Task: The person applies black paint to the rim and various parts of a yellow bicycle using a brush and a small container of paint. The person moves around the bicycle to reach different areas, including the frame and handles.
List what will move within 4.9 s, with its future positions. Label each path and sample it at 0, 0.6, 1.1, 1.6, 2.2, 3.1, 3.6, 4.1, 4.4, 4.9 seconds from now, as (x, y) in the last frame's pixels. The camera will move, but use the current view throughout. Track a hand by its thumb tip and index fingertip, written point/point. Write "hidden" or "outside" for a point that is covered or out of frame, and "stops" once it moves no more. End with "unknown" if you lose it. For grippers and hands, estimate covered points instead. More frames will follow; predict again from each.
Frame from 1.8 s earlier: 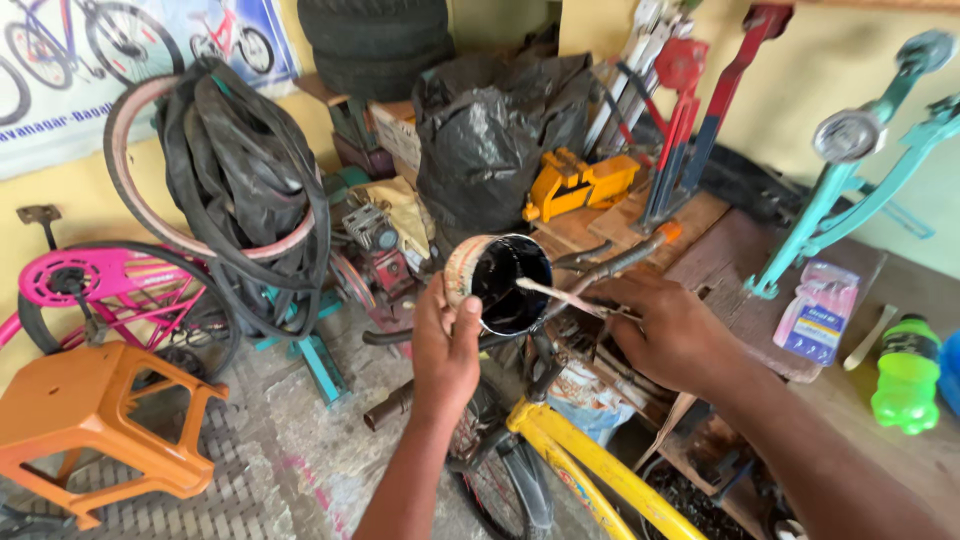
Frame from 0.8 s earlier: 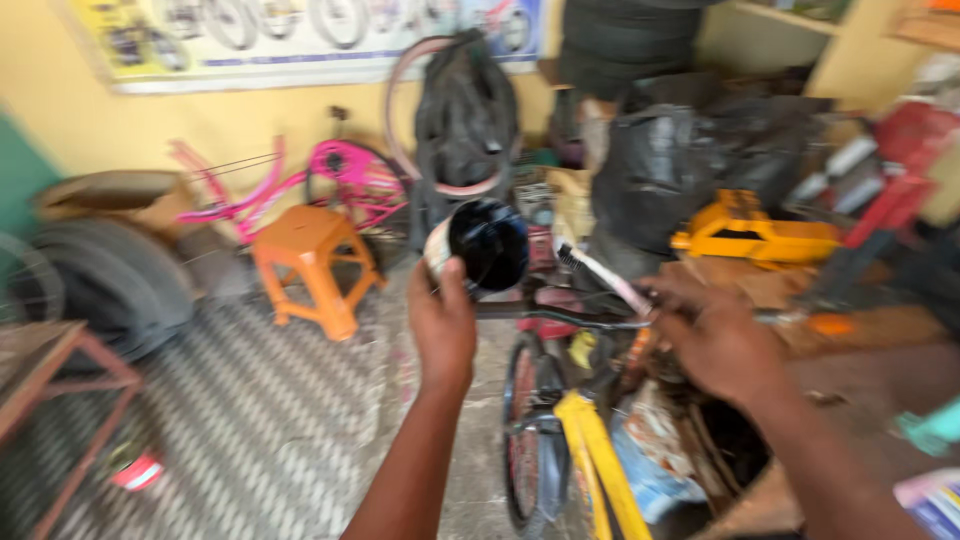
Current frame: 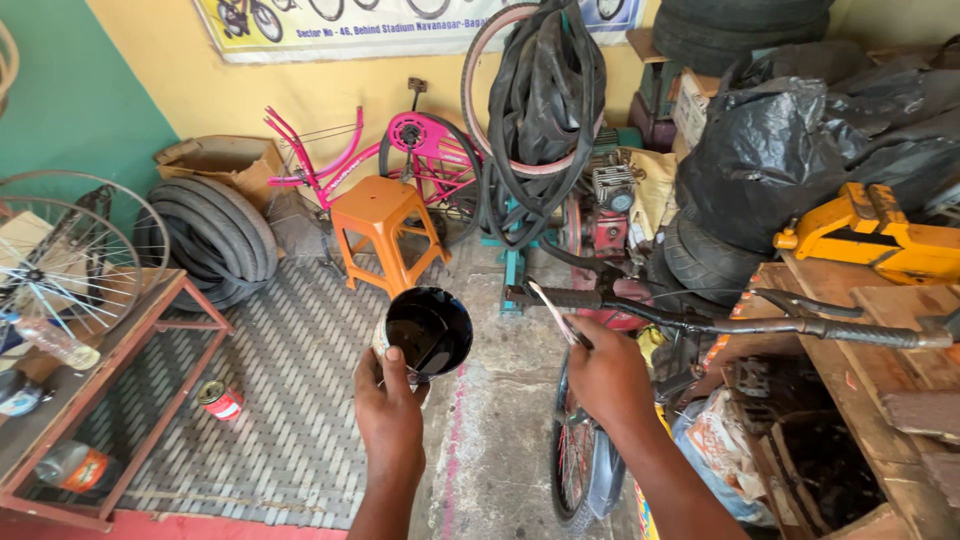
small round can of black paint: (425, 334) (442, 333) (433, 319) (426, 329) (422, 332) (397, 307) (407, 315) (401, 315) (399, 320) (390, 318)
white and pink toothbrush: (558, 318) (524, 341) (535, 344) (531, 347) (514, 344) (563, 310) (539, 273) (495, 268) (505, 295) (549, 305)
left hand: (391, 350)/(378, 345) (403, 341)/(395, 337) (396, 321)/(402, 314) (389, 326)/(397, 320) (383, 331)/(392, 327) (357, 314)/(378, 309) (366, 320)/(380, 317) (360, 321)/(378, 317) (355, 325)/(373, 323) (348, 326)/(369, 322)
right hand: (577, 340)/(568, 312) (529, 373)/(534, 343) (519, 374)/(538, 355) (511, 369)/(525, 355) (491, 373)/(508, 356) (600, 336)/(589, 306) (563, 276)/(553, 269) (513, 253)/(514, 256) (525, 289)/(509, 285) (586, 315)/(561, 285)

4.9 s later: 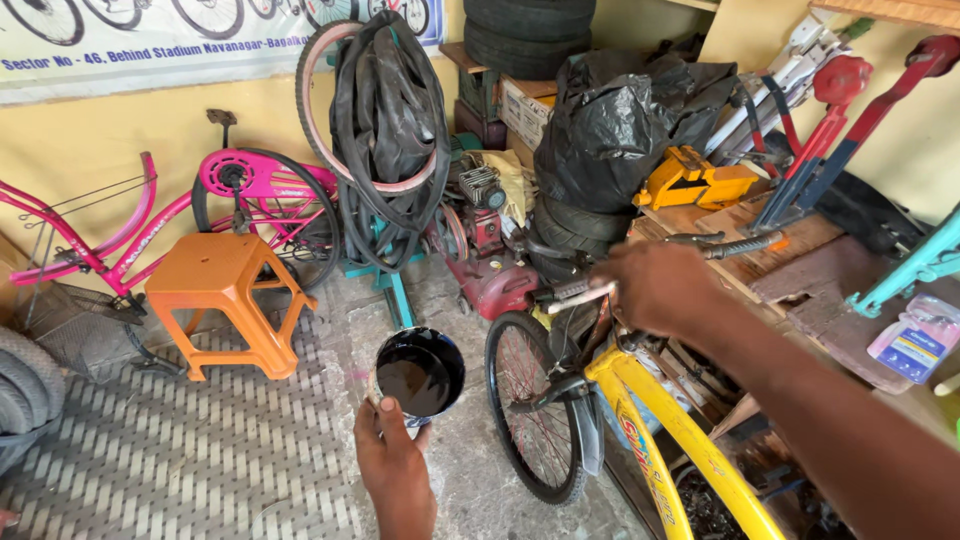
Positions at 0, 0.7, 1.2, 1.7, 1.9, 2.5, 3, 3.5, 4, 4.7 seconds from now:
small round can of black paint: (417, 375) (421, 379) (421, 367) (430, 355) (492, 299) (576, 203) (557, 214) (560, 220) (556, 222) (549, 228)
white and pink toothbrush: (588, 295) (546, 280) (538, 291) (590, 283) (664, 301) (587, 321) (635, 297) (675, 277) (698, 267) (671, 287)
left hand: (385, 402)/(384, 392) (388, 403)/(378, 400) (386, 394)/(386, 382) (394, 378)/(398, 368) (453, 316)/(456, 310) (553, 204)/(559, 218) (539, 223)/(537, 230) (541, 222)/(536, 233) (537, 221)/(537, 242) (532, 226)/(529, 244)
right hand: (632, 290)/(588, 276) (582, 275)/(560, 272) (574, 284)/(571, 287) (630, 302)/(609, 271) (685, 325)/(675, 307) (601, 352)/(599, 323) (649, 316)/(638, 293) (703, 302)/(688, 277) (716, 309)/(694, 284) (702, 315)/(695, 290)

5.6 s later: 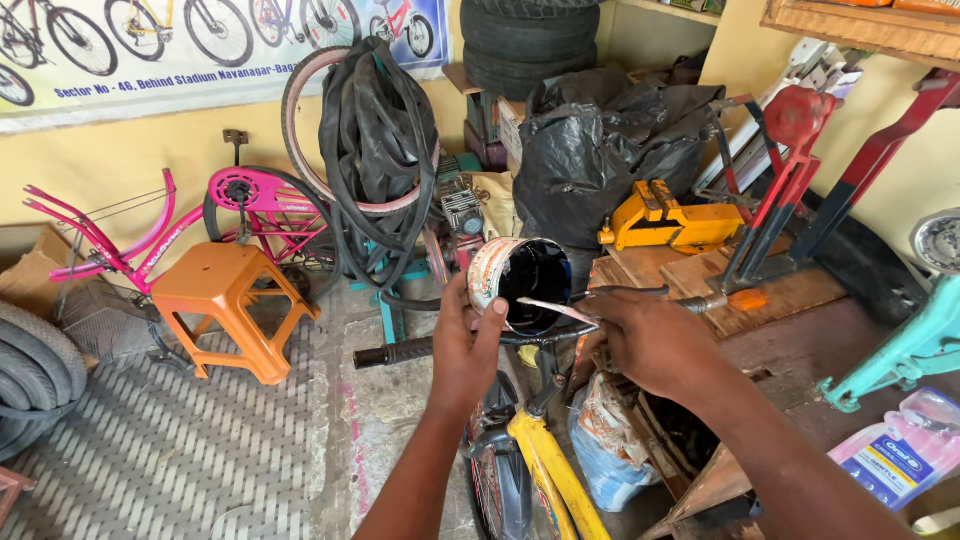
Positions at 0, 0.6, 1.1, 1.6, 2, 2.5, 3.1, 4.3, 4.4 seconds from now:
small round can of black paint: (521, 285) (491, 266) (471, 270) (473, 272) (473, 273) (474, 274) (475, 275) (486, 272) (487, 272)
white and pink toothbrush: (567, 310) (661, 306) (663, 347) (641, 359) (659, 334) (667, 339) (667, 341) (643, 363) (638, 358)
left hand: (500, 301)/(475, 271) (465, 281)/(443, 268) (445, 278)/(436, 275) (446, 279)/(440, 277) (445, 280)/(438, 277) (448, 282)/(439, 278) (448, 283)/(441, 280) (460, 274)/(457, 272) (461, 276)/(457, 273)
right hand: (607, 328)/(584, 303) (685, 331)/(674, 301) (680, 373)/(673, 346) (652, 390)/(646, 367) (663, 380)/(672, 335) (693, 372)/(677, 346) (681, 374)/(673, 346) (636, 383)/(635, 367) (635, 369)/(629, 358)

